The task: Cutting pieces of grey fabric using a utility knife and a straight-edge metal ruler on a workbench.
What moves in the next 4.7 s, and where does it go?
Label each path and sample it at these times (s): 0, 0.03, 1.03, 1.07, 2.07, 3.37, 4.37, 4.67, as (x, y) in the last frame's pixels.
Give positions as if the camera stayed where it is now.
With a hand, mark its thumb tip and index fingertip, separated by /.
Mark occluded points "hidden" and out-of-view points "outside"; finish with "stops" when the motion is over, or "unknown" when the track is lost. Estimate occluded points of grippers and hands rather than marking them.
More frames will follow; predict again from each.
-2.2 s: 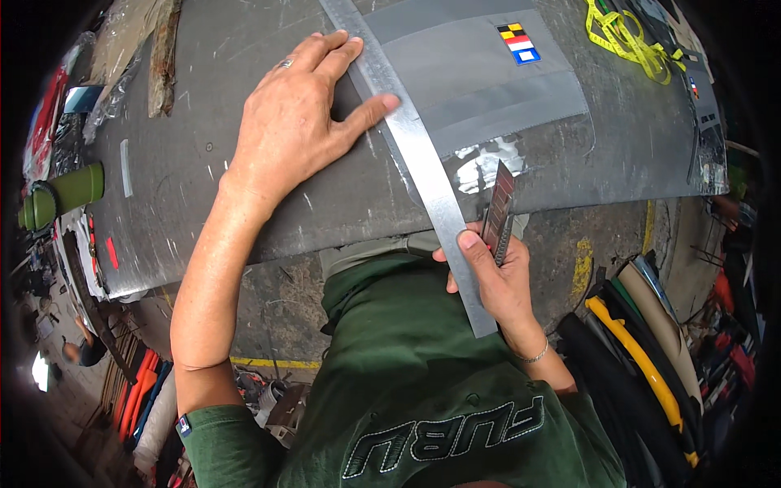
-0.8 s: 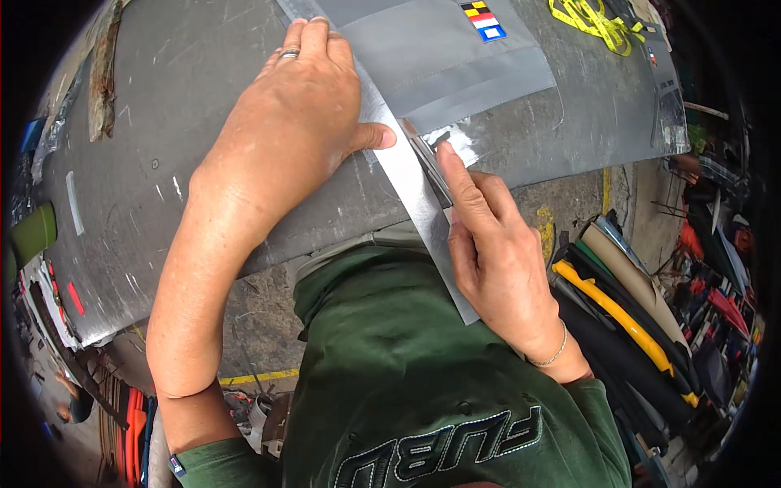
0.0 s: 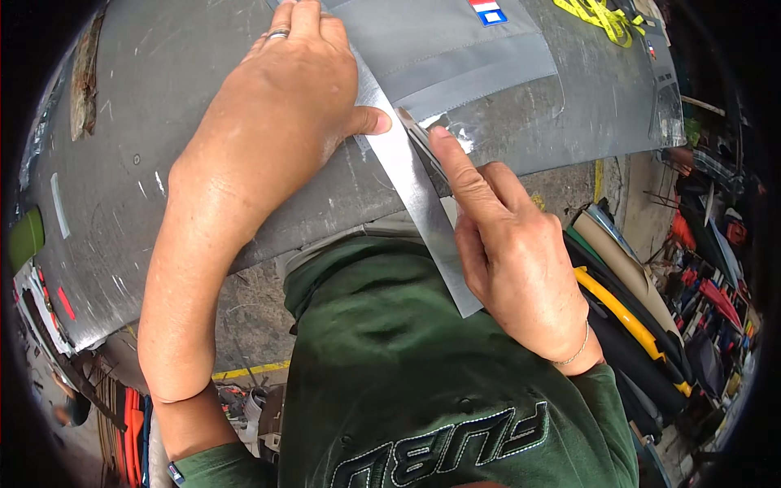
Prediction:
long metal ruler: (379, 120) (380, 120) (379, 128) (379, 128) (381, 133) (385, 140) (383, 127) (367, 102)
utility knife: (436, 162) (436, 163) (504, 90) (507, 75) (379, 65) (376, 72) (419, 53) (595, 127)
left hand: (387, 119)/(322, 44) (388, 119)/(321, 43) (367, 115)/(311, 17) (367, 114)/(309, 18) (372, 123)/(307, 9) (383, 123)/(323, 26) (374, 106)/(302, 17) (372, 113)/(306, 10)
right hand: (480, 220)/(445, 134) (480, 220)/(445, 134) outside outside outside outside unknown

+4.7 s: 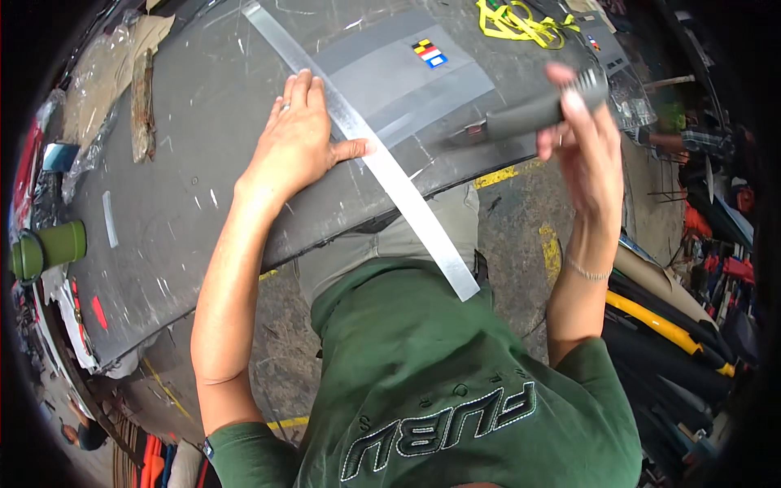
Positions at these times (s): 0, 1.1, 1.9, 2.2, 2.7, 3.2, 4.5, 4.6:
long metal ruler: (367, 142) (444, 121) (452, 89) (463, 97) (364, 141) stops
utility knife: (527, 116) (530, 210) (558, 227) (549, 257) (444, 246) (425, 236) stops
grey fabric piece with flag patch: (397, 83) (287, 129) (338, 133) (397, 105) (407, 99) stops
left hand: (371, 149)/(317, 78) (317, 163)/(295, 139) (278, 187)/(251, 128) (354, 144)/(315, 84) (345, 122)/(306, 69) (347, 130)/(309, 76) (345, 139)/(318, 75) (345, 140)/(318, 76)
right hand: (569, 94)/(549, 72) (508, 227)/(515, 210) (540, 223)/(538, 209) (528, 245)/(531, 229) (441, 252)/(436, 206) (423, 255)/(429, 194) stops

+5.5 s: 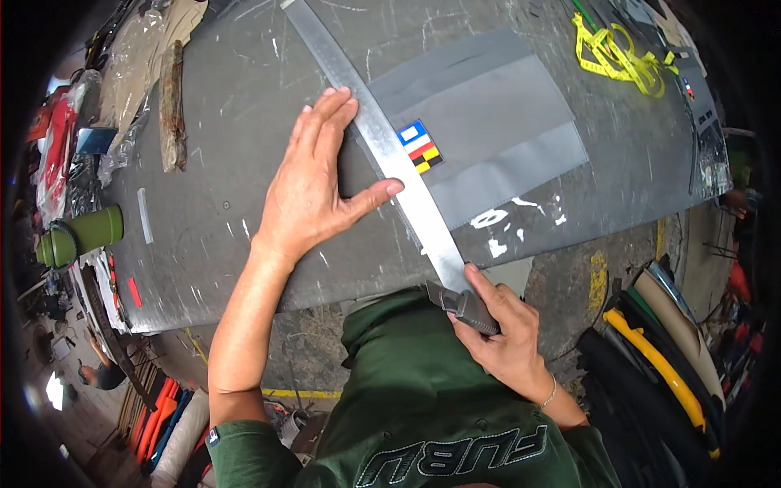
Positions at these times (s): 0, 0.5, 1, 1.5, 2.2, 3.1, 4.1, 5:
long metal ruler: (402, 174) (398, 166) (406, 177) (408, 188) (409, 190) (404, 172) (410, 187) (408, 173)
left hand: (396, 187)/(359, 101) (400, 191)/(361, 97) (400, 186)/(361, 99) (396, 185)/(359, 99) (400, 187)/(358, 98) (405, 191)/(359, 101) (395, 185)/(362, 98) (400, 171)/(364, 100)

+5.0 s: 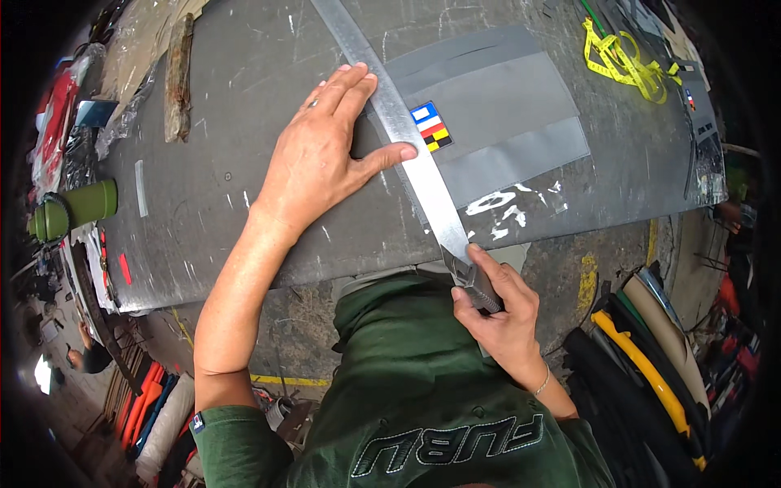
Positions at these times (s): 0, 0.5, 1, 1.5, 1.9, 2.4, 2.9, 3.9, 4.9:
long metal ruler: (415, 154) (409, 141) (401, 124) (401, 124) (402, 125) (404, 127) (410, 143) (415, 150) (419, 154)
utility knife: (472, 283) (529, 233) (426, 122) (422, 117) (419, 112) (418, 112) (489, 101) (368, 28) (392, 47)
left hand: (406, 152)/(376, 81) (414, 159)/(384, 94) (415, 159)/(390, 93) unknown
right hand: (466, 295)/(479, 245) (520, 259)/(535, 220) (454, 163)/(436, 93) (453, 163)/(431, 92) (446, 161)/(433, 90) (457, 161)/(430, 93) (467, 169)/(468, 83) outside/(334, 5) outside/(335, 16)

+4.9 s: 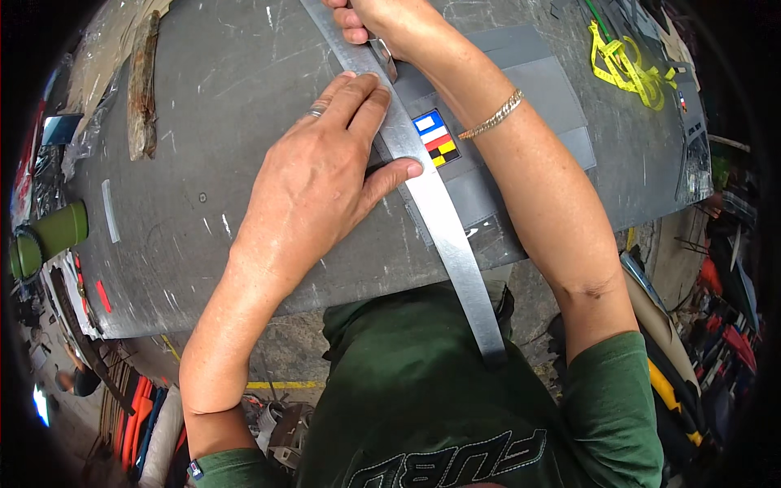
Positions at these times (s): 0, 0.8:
right hand: outside/(314, 10) outside

